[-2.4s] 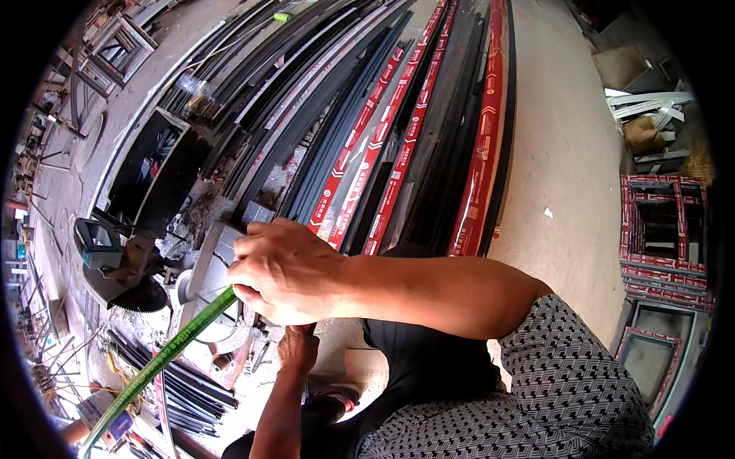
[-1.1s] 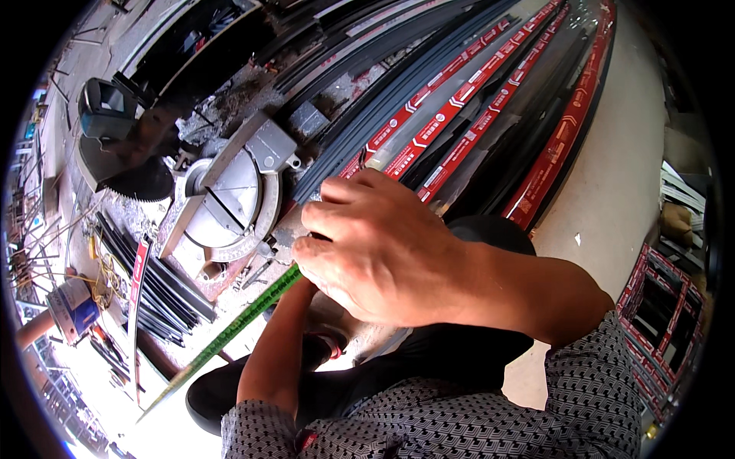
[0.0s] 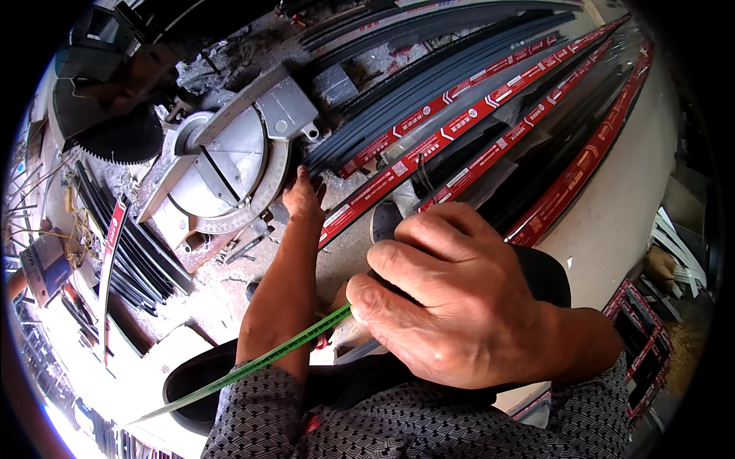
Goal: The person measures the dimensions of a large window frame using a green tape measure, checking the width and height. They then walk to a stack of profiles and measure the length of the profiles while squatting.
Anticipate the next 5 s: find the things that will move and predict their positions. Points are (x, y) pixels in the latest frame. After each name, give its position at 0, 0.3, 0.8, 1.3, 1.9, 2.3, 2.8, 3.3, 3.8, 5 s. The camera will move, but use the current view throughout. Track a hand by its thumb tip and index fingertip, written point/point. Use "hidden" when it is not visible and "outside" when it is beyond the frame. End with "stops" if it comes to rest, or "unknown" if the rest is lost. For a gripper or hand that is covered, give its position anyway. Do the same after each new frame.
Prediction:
green tape measure: (276, 353) (277, 346) (290, 339) (288, 342) (292, 335) (289, 332) (285, 331) (291, 331) (290, 327) (282, 331)
long dark profile with red film: (431, 109) (431, 109) (431, 109) (431, 109) (431, 109) (431, 109) (466, 87) (471, 80) (486, 65) (509, 72)
left hand: (302, 167)/(299, 170) (303, 171)/(300, 172) (301, 173)/(297, 175) (293, 166)/(300, 168) (317, 167)/(323, 173) (320, 166)/(327, 175) (327, 165)/(335, 175) (330, 164)/(337, 176) (317, 133)/(324, 136) (330, 159)/(331, 139)
right hand: (383, 313)/(376, 295) (374, 315)/(371, 294) (370, 311)/(361, 275) (378, 309)/(366, 273) (377, 302)/(376, 272) (374, 302)/(374, 271) (373, 297)/(372, 269) (382, 298)/(385, 271) (380, 297)/(381, 265) (383, 287)/(389, 269)

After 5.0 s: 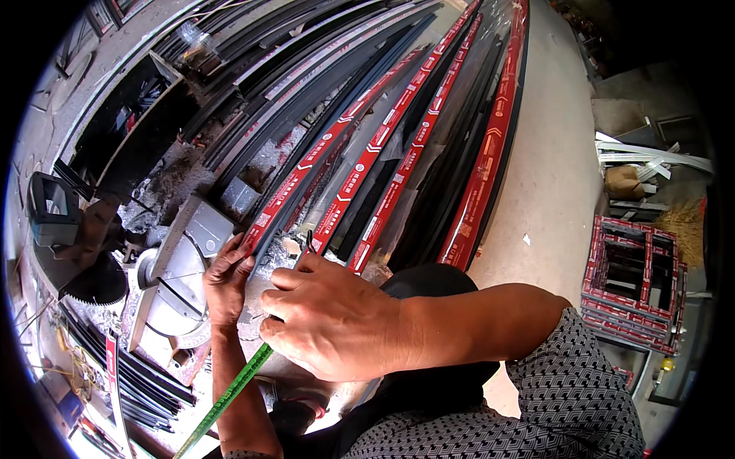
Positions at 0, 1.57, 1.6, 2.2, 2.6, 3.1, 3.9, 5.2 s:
green tape measure: (233, 390) (234, 387) (234, 389) (237, 386) (235, 389) (237, 384) (220, 389) (116, 380)
long dark profile with red film: (322, 145) (309, 192) (309, 190) (307, 187) (318, 186) (324, 179) (303, 210) (173, 337)
left hand: (252, 261)/(246, 244) (292, 277)/(271, 252) (291, 276)/(272, 253) (268, 252)/(267, 258) (277, 256)/(277, 269) (270, 249)/(269, 262) (220, 266)/(234, 276) unknown
right hand: (293, 345)/(292, 331) (295, 347)/(289, 328) (295, 348)/(290, 329) (299, 351)/(292, 326) (298, 347)/(298, 331) (298, 342)/(300, 327) (286, 328)/(291, 318) (231, 312)/(230, 290)

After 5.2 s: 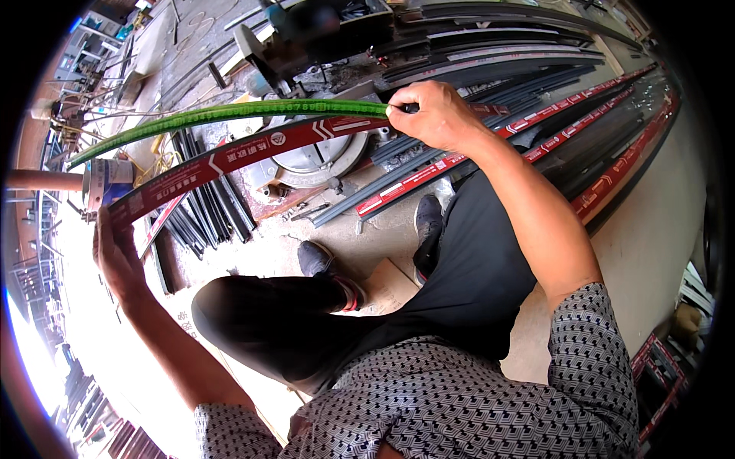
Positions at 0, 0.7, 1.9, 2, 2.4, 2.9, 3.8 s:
green tape measure: (258, 109) (243, 112) (245, 96) (251, 98) (230, 126) (195, 148) (174, 196)
long dark profile with red film: (316, 131) (290, 142) (303, 139) (301, 135) (252, 172) (218, 186) (183, 214)
left hand: (101, 211)/(109, 203) (225, 154)/(240, 139) (201, 162)/(224, 149) (172, 171)/(197, 155) (98, 239)/(115, 221) (97, 246)/(115, 215) (105, 268)/(118, 227)
right hand: (392, 113)/(395, 110) (379, 111)/(384, 105) (392, 103)/(396, 98) (398, 104)/(401, 99) (380, 113)/(379, 107) (352, 125)/(357, 118) (324, 151)/(328, 145)

